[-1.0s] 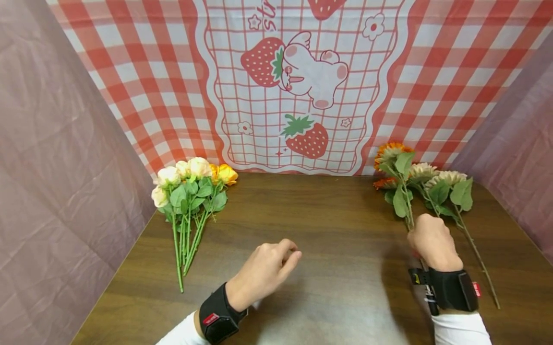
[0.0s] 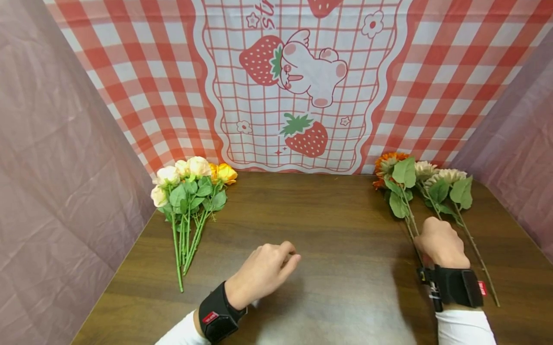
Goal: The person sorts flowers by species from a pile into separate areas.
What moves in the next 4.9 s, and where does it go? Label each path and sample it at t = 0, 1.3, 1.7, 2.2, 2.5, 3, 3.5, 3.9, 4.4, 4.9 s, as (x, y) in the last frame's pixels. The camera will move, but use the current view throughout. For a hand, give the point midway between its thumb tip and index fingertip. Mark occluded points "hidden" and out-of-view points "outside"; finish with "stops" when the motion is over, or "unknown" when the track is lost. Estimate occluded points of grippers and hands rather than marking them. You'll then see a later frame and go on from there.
short peach rose: hidden (190, 202) (198, 196) (227, 165) (254, 158) (298, 190) (301, 194) (318, 196) (328, 211) (332, 212)
left hand: (301, 255) (193, 224) (200, 222) (230, 206) (254, 211) (296, 242) (304, 244) (285, 228) (260, 208) (253, 208)

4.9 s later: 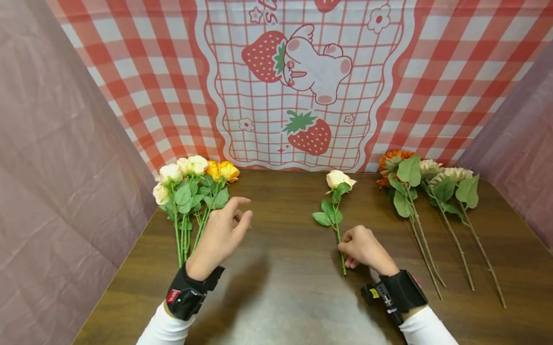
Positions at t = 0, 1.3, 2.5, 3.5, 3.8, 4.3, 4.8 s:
long-stemmed cream rose: (175, 215) (175, 214) (252, 178) (308, 198) (316, 212) (318, 221) (319, 221)
left hand: (255, 207) (182, 228) (261, 214) (290, 230) (275, 218) (245, 202) (201, 193)
right hand: (344, 248) (347, 241) (314, 249) (311, 255) (319, 256) (324, 258) (337, 251)

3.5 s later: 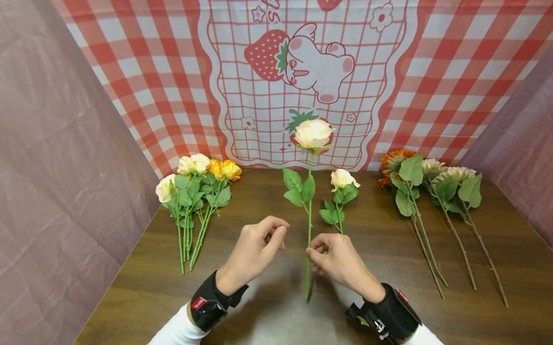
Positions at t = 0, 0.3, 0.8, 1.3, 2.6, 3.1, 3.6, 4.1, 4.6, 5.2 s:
long-stemmed cream rose: (310, 196) (318, 211) (320, 220) stops
leafy peach rose: (177, 213) (177, 213) (177, 213) (177, 213) (174, 213) (175, 208) (175, 203) (176, 190) (211, 174) (286, 187)
left hand: (292, 228) (277, 216) (247, 200) (204, 191) (184, 227) (182, 226) (185, 223) (183, 216) (217, 211) (284, 233)
right hand: (313, 253) (320, 254) (325, 257) (339, 249) (348, 252) (347, 249) (347, 249) (347, 249) (340, 248) (304, 257)

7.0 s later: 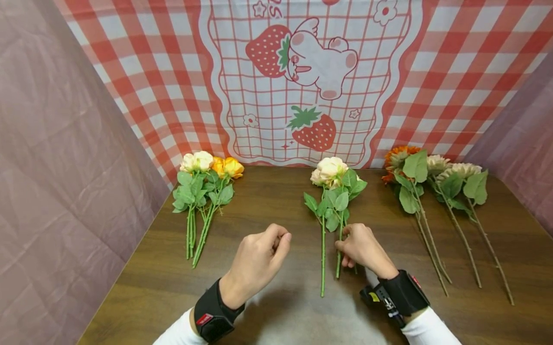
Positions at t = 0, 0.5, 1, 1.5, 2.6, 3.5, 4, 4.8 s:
yellow-orange rose: (213, 204) (213, 204) (213, 204) (214, 204) (256, 177) (308, 193) (313, 202) (295, 212)
left hand: (293, 237) (286, 231) (224, 214) (212, 224) (249, 218) (306, 247) (304, 242) (303, 241)
right hand: (342, 243) (346, 246) (344, 246) (340, 249) (324, 247) (303, 263) (318, 252) (299, 251)

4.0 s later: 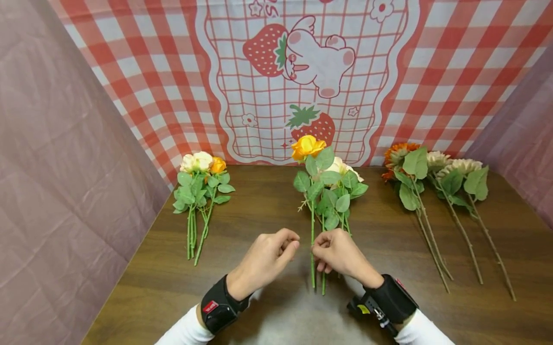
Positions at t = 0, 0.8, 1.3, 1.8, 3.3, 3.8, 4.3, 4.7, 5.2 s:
yellow-orange rose: (312, 201) (294, 211) stops
peach rose: (194, 196) (194, 196) (194, 196) (195, 198) (271, 154) (293, 183) (303, 196) (315, 199) (322, 199)
left hand: (303, 241) (302, 240) (246, 217) (196, 226) (268, 217) (303, 242) (303, 236) (303, 238) (304, 240)
right hand: (318, 251) (299, 250) (309, 243) (321, 235) (311, 245) (299, 257) (313, 249) (317, 243) (318, 242)

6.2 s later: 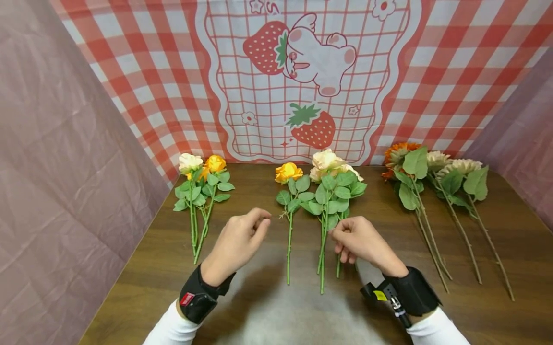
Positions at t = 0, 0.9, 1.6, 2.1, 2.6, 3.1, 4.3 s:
peach rose: (191, 198) (190, 197) (191, 176) (224, 153) (284, 177) (311, 193) (334, 210)
left hand: (276, 220) (198, 224) (201, 209) (239, 206) (294, 238) (309, 250) (308, 250)
right hand: (335, 237) (330, 241) (328, 242) (319, 247) (303, 260) (306, 263) (319, 255)

